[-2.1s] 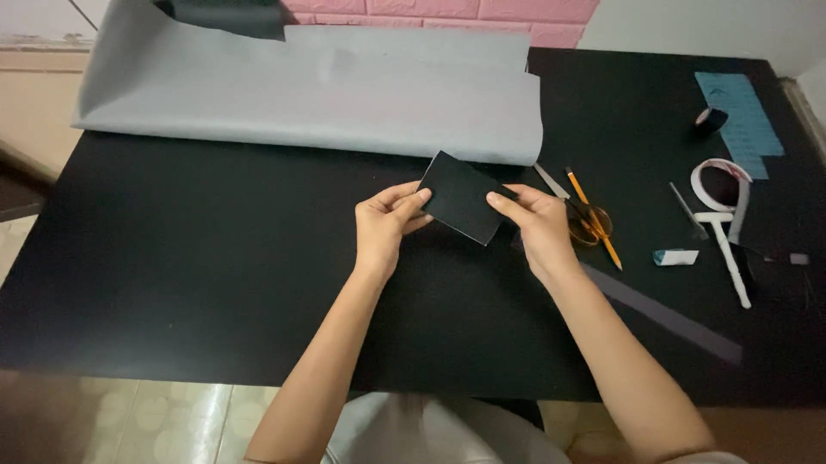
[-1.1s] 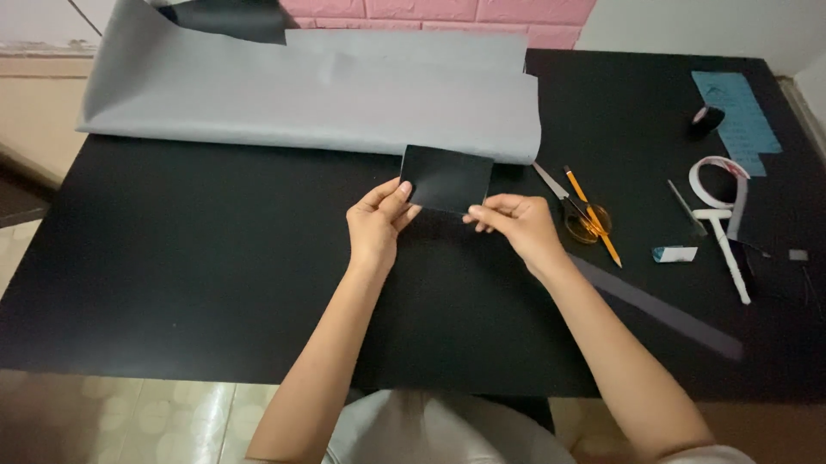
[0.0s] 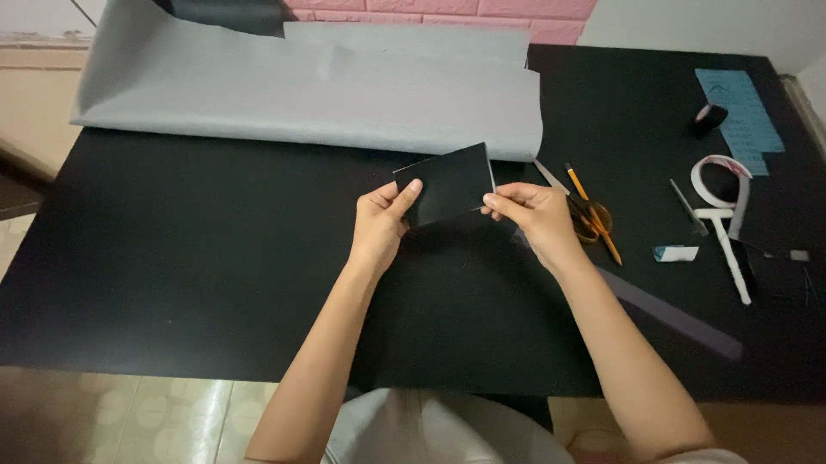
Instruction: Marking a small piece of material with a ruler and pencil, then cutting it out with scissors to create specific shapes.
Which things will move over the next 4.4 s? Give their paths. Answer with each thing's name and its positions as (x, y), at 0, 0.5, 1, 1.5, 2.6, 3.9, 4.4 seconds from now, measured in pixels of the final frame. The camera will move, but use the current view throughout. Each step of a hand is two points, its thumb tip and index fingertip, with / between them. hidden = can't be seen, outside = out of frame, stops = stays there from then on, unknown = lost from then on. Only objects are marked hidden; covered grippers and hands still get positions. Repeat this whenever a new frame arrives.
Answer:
small black and grey leather rectangle: (447, 186) (445, 186) (451, 192) (446, 237) (452, 228) (470, 210) (450, 193)
left hand: (416, 187)/(420, 183) (420, 188)/(421, 182) (417, 184)/(416, 179) (444, 217)/(438, 217) (445, 201)/(452, 207) (452, 227)/(451, 218) (423, 192)/(420, 185)
right hand: (486, 199)/(483, 196) (484, 199)/(482, 198) (488, 201)/(486, 199) (476, 218)/(479, 213) (468, 206)/(468, 211) (492, 183)/(496, 180) (489, 192)/(490, 186)

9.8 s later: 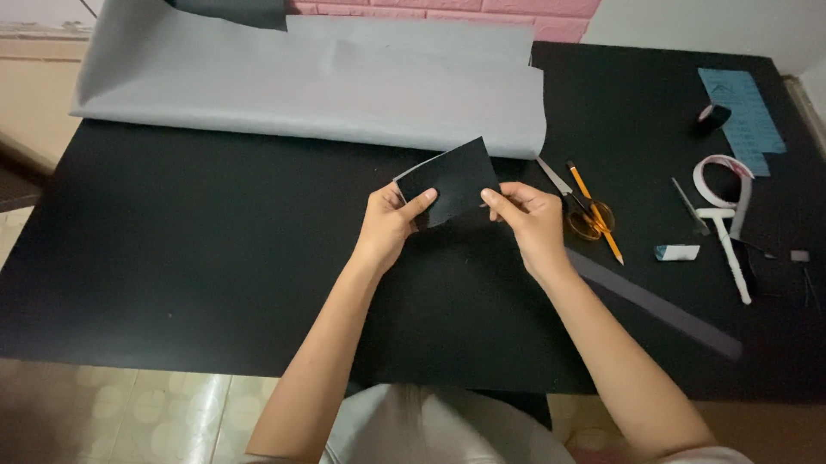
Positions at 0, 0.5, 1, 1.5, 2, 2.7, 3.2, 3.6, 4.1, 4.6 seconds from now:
small black and grey leather rectangle: (450, 183) (452, 182) (451, 183) (449, 182) (448, 182) (444, 185) (429, 172) (433, 175) (417, 158) (404, 161)
orange-handled scissors: (574, 200) (574, 200) (574, 200) (574, 200) (574, 200) (574, 200) (572, 198) (575, 198) (568, 191) (506, 212)
left hand: (436, 192)/(436, 184) (436, 188)/(440, 185) (434, 188)/(436, 186) (434, 185)/(437, 185) (433, 185)/(436, 189) (437, 195)/(436, 196) (422, 180)/(398, 207) (425, 184)/(407, 209) (411, 165)/(397, 185) (397, 171)/(397, 173)
right hand: (483, 193)/(484, 195) (482, 193)/(485, 194) (482, 192)/(484, 195) (481, 193)/(482, 196) (484, 193)/(483, 196) (481, 196)/(481, 197) (588, 222)/(595, 210) (589, 221)/(593, 206) (587, 199)/(592, 194) (504, 234)/(493, 241)

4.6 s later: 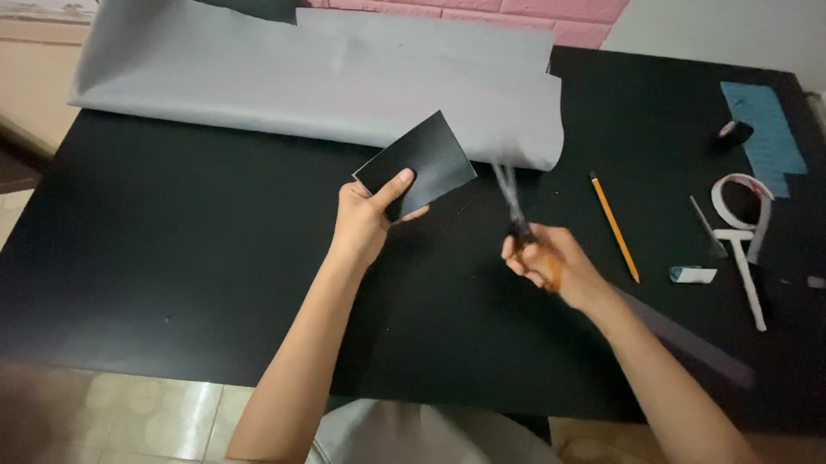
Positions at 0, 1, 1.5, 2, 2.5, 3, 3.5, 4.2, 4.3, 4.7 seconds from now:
small black and grey leather rectangle: (416, 166) (436, 180) (436, 180) (437, 178) (436, 178) (452, 191) stops
orange-handled scissors: (520, 226) (503, 232) (501, 230) (502, 229) (500, 229) (508, 229) stops
left hand: (408, 177)/(407, 178) (423, 191)/(421, 189) (423, 189)/(420, 187) (427, 186)/(424, 184) (424, 190)/(421, 189) (442, 194)/(439, 197) (441, 193)/(438, 197) (438, 196)/(435, 198) (438, 194)/(436, 195) (436, 201)/(435, 203)
right hand: (517, 248)/(504, 254) (485, 259)/(505, 275) (488, 260)/(504, 272) (487, 258)/(499, 271) (488, 261)/(497, 275) (490, 253)/(508, 271) (491, 252)/(506, 267) (489, 254)/(503, 267) stops

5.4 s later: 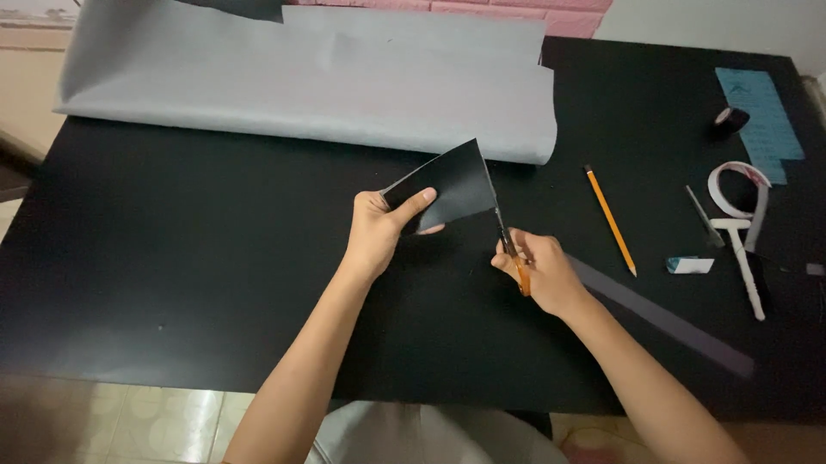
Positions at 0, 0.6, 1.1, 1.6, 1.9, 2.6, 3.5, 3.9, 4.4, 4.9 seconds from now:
small black and grey leather rectangle: (443, 188) (440, 186) (441, 185) (443, 188) (455, 199) (453, 197) (461, 206) (461, 207) (457, 206) (463, 213)
orange-handled scissors: (501, 226) (500, 222) (500, 220) (501, 223) (508, 222) (506, 219) (511, 218) (510, 216) (555, 193) (555, 199)
left hand: (434, 194)/(432, 197) (433, 191)/(430, 194) (431, 192)/(429, 193) (432, 197)/(430, 200) (446, 204)/(444, 207) (444, 201)/(442, 202) (451, 212)/(449, 207) (451, 210)/(449, 206) (450, 211)/(448, 208) (457, 219)/(453, 214)
right hand: (486, 253)/(501, 265) (482, 253)/(498, 266) (485, 253)/(498, 265) (487, 254)/(500, 266) (488, 246)/(504, 263) (488, 245)/(504, 263) (493, 244)/(503, 260) (490, 245)/(504, 264) (516, 216)/(522, 233) (513, 220)/(513, 224)

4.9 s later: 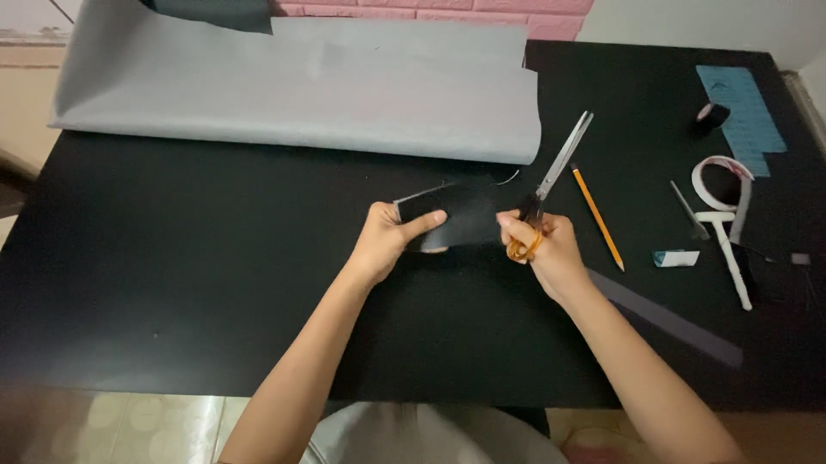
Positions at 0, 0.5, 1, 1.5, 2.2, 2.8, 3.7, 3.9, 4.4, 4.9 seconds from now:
small black and grey leather rectangle: (450, 214) (446, 212) (444, 208) (448, 264) (457, 263) (443, 247) (454, 223) (456, 223) (410, 181) (390, 165)
orange-handled scissors: (539, 197) (525, 198) (527, 199) (503, 209) (489, 209) (489, 209) (489, 209) (489, 209) (501, 211) (506, 204)
left hand: (445, 220)/(441, 216) (443, 213)/(440, 212) (428, 199)/(434, 209) (436, 239)/(430, 245) (463, 261)/(456, 261) (446, 226)/(440, 219) (430, 210)/(427, 208) (440, 226)/(434, 221) (393, 190)/(389, 195) (373, 178)/(370, 184)
right hand: (499, 219)/(500, 224) (490, 225)/(495, 227) (491, 224)/(495, 228) (517, 229)/(529, 217) (469, 224)/(473, 233) (474, 220)/(474, 217) (485, 205)/(489, 201) (491, 207)/(494, 202) (522, 219)/(528, 218) (519, 225)/(526, 213)

